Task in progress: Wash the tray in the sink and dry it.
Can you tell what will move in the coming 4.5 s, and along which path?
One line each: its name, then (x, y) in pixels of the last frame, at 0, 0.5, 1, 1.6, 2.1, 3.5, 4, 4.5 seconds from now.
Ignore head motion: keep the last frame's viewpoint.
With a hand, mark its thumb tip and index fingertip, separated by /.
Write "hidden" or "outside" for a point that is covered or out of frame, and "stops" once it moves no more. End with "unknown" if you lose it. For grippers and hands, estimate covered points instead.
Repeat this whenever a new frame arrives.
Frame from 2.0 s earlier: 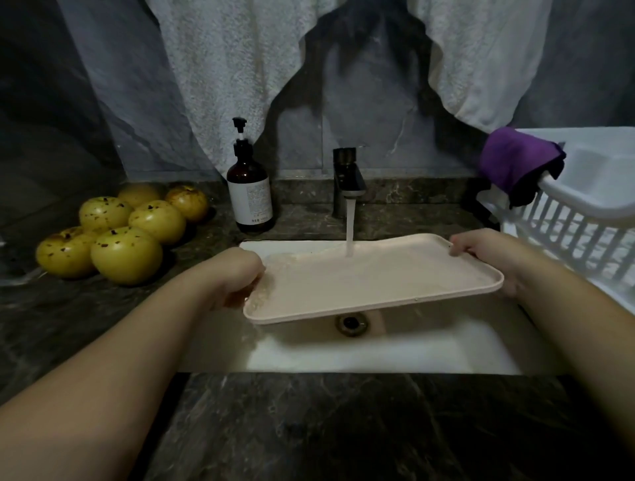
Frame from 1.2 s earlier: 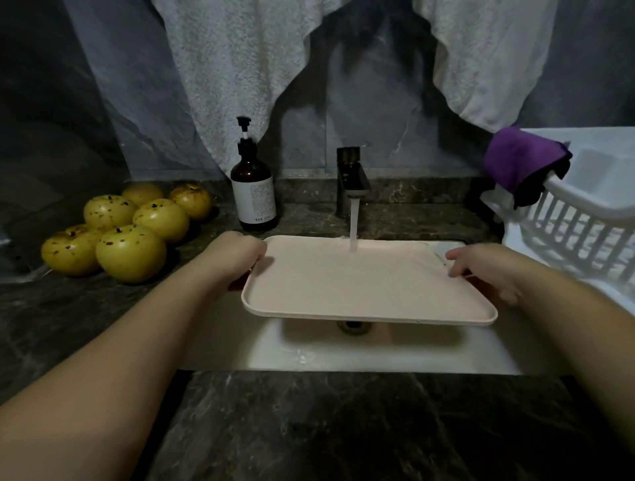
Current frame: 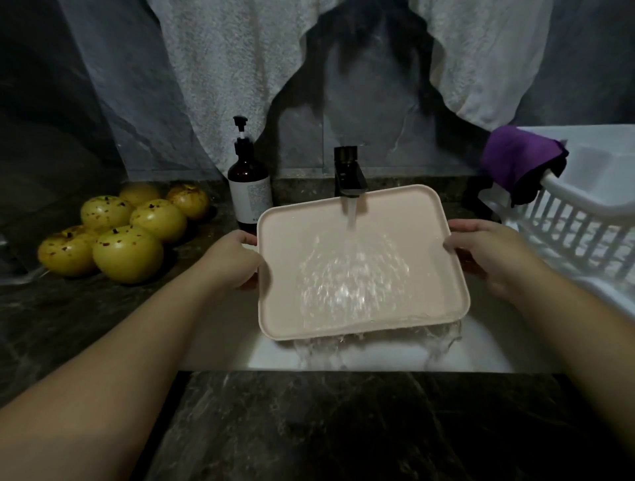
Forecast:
pale pink rectangular tray: (359, 263) (366, 266) (370, 273) (351, 284) (337, 286) (347, 278) (363, 280) (365, 274)
left hand: (260, 265)/(263, 246) (267, 272)/(267, 267) (277, 248)/(266, 272) (257, 265)/(265, 266) (254, 241)/(269, 249) (258, 237)/(273, 247) (274, 243)/(294, 252) (274, 235)/(288, 247)
right hand: (442, 244)/(440, 224) (441, 222)/(437, 211) (447, 228)/(441, 230) (436, 271)/(432, 258) (355, 216)/(341, 216) (329, 255)/(345, 230) (279, 275)/(289, 231) (329, 280)/(319, 247)

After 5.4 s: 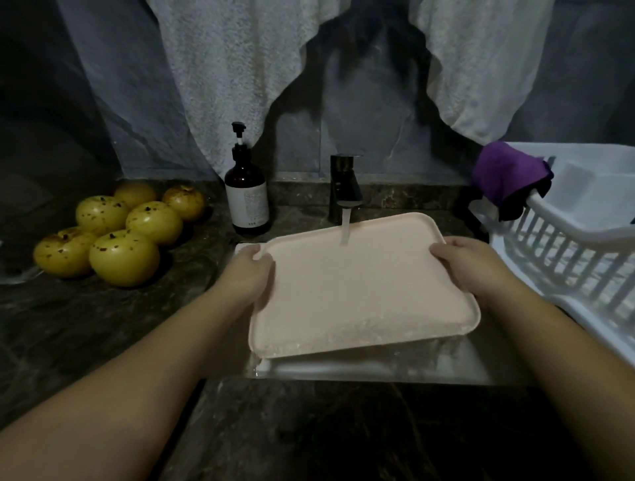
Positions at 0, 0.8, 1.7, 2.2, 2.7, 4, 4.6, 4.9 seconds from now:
pale pink rectangular tray: (357, 285) (355, 290) (353, 280) (374, 273) (362, 292) (382, 284) (377, 286) (336, 277)
left hand: (266, 253)/(265, 250) (420, 267)/(407, 240) (402, 306)/(398, 258) (285, 272)/(284, 254) (270, 295)/(273, 308) (290, 256)/(296, 272) (290, 250)/(292, 262) (251, 240)/(254, 249)
right hand: (432, 244)/(426, 249) (421, 252)/(414, 259) (426, 243)/(418, 254) (448, 252)/(442, 256) (455, 274)/(438, 272) (452, 246)/(464, 262) (463, 260)/(470, 266) (415, 251)/(416, 263)

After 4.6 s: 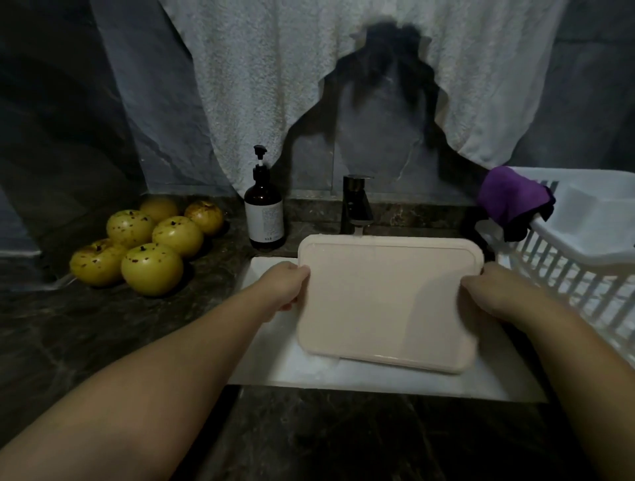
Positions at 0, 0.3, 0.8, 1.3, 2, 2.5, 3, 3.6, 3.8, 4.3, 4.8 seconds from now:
pale pink rectangular tray: (387, 301) (347, 292) (328, 297) (371, 288) (377, 302) (391, 283) (389, 284) (356, 287) (352, 288) (345, 291) (346, 298)
left hand: (304, 265)/(306, 277) (268, 254)/(271, 263) (248, 260)/(248, 256) (278, 272)/(274, 266) (269, 322)/(273, 294) (299, 310)/(303, 306) (294, 306)/(296, 297) (269, 288)/(281, 275) (266, 282)/(273, 267) (261, 265)/(260, 252) (256, 274)/(257, 258)
right hand: (470, 279)/(477, 284) (424, 269)/(425, 280) (404, 261)/(400, 269) (465, 273)/(458, 273) (494, 297)/(488, 270) (486, 255)/(485, 228) (487, 297)/(477, 261) (445, 289)/(439, 282) (413, 241)/(411, 218) (346, 197)/(350, 175) (432, 266)/(433, 260)

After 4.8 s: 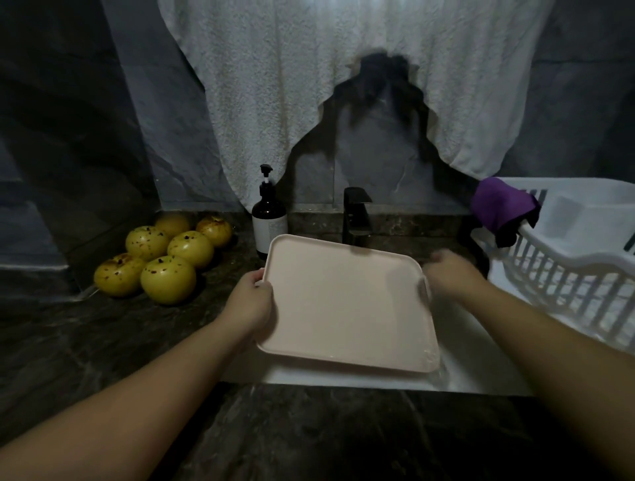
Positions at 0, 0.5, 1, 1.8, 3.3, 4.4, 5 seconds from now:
pale pink rectangular tray: (348, 303) (358, 303) (357, 280) (295, 233) (257, 222) (263, 223) (267, 227)
left hand: (263, 282)/(264, 268) (265, 290)/(265, 277) (265, 288)/(271, 273) (195, 237)/(211, 228) (179, 219)/(184, 223) (180, 221)/(191, 226) (185, 223)/(193, 228)
right hand: (428, 272)/(430, 266) (455, 297)/(449, 281) (447, 253)/(449, 250) (383, 171)/(394, 166) (278, 174)/(262, 168) (286, 172)/(265, 167) (287, 171)/(262, 165)

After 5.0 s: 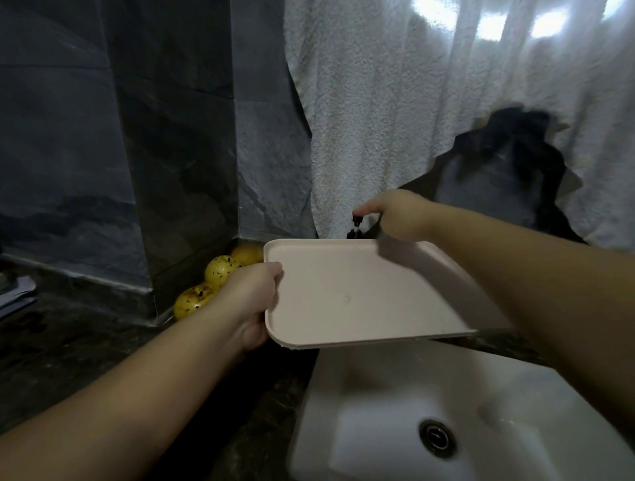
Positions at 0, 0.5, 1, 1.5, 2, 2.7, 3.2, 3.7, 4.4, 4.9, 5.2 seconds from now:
pale pink rectangular tray: (373, 291) (372, 303) (394, 368) (472, 404) (492, 381) (563, 380) (581, 362) (590, 386) (534, 372) (546, 370) (580, 348)
left hand: (283, 270)/(291, 279) (282, 283)/(293, 293) (267, 330)/(285, 343) (321, 339)/(356, 360) (351, 322)/(384, 343) (413, 306)/(439, 323) (418, 293)/(447, 306) (433, 302)/(460, 322) (389, 309)/(415, 324) (395, 300)/(417, 319) (416, 281)/(438, 301)
right hand: (389, 222)/(358, 211) (344, 254)/(343, 251) (314, 342)/(337, 291) (327, 397)/(340, 313) (423, 373)/(426, 310) (418, 351)/(419, 287) (423, 317)/(414, 269) (442, 329)/(434, 279) (453, 391)/(432, 320) (477, 367)/(458, 298) (493, 363)/(473, 292)

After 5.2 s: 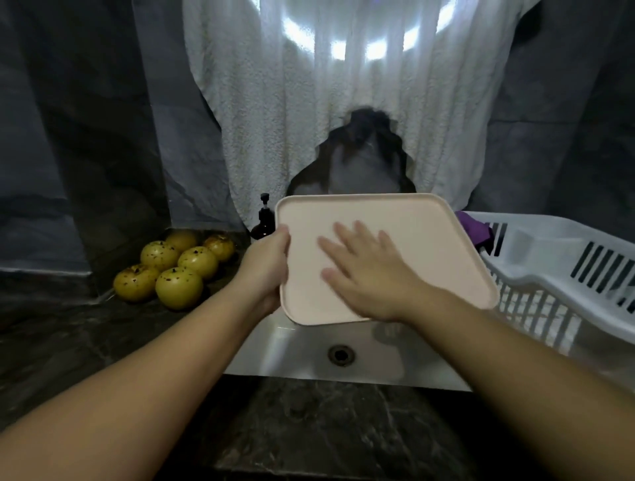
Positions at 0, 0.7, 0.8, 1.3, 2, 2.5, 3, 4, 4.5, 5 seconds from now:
pale pink rectangular tray: (379, 256) (370, 206) (375, 183) (355, 179) (372, 250) (370, 241) (360, 245) (347, 257) (361, 255) (340, 261)
left hand: (285, 230)/(301, 241) (267, 184)/(287, 202) (264, 164)/(291, 193) (290, 170)/(298, 164) (287, 212)/(302, 217) (277, 215)/(302, 217) (271, 218)/(294, 223) (264, 220)/(285, 229) (273, 216)/(288, 223) (267, 198)/(260, 205)
right hand: (324, 268)/(323, 233) (361, 232)/(332, 219) (369, 195)/(360, 190) (357, 150)/(340, 116) (306, 205)/(325, 172) (273, 237)/(287, 199) (306, 218)/(324, 182) (320, 220)/(346, 189) (297, 248)/(299, 204) (423, 176)/(419, 206)

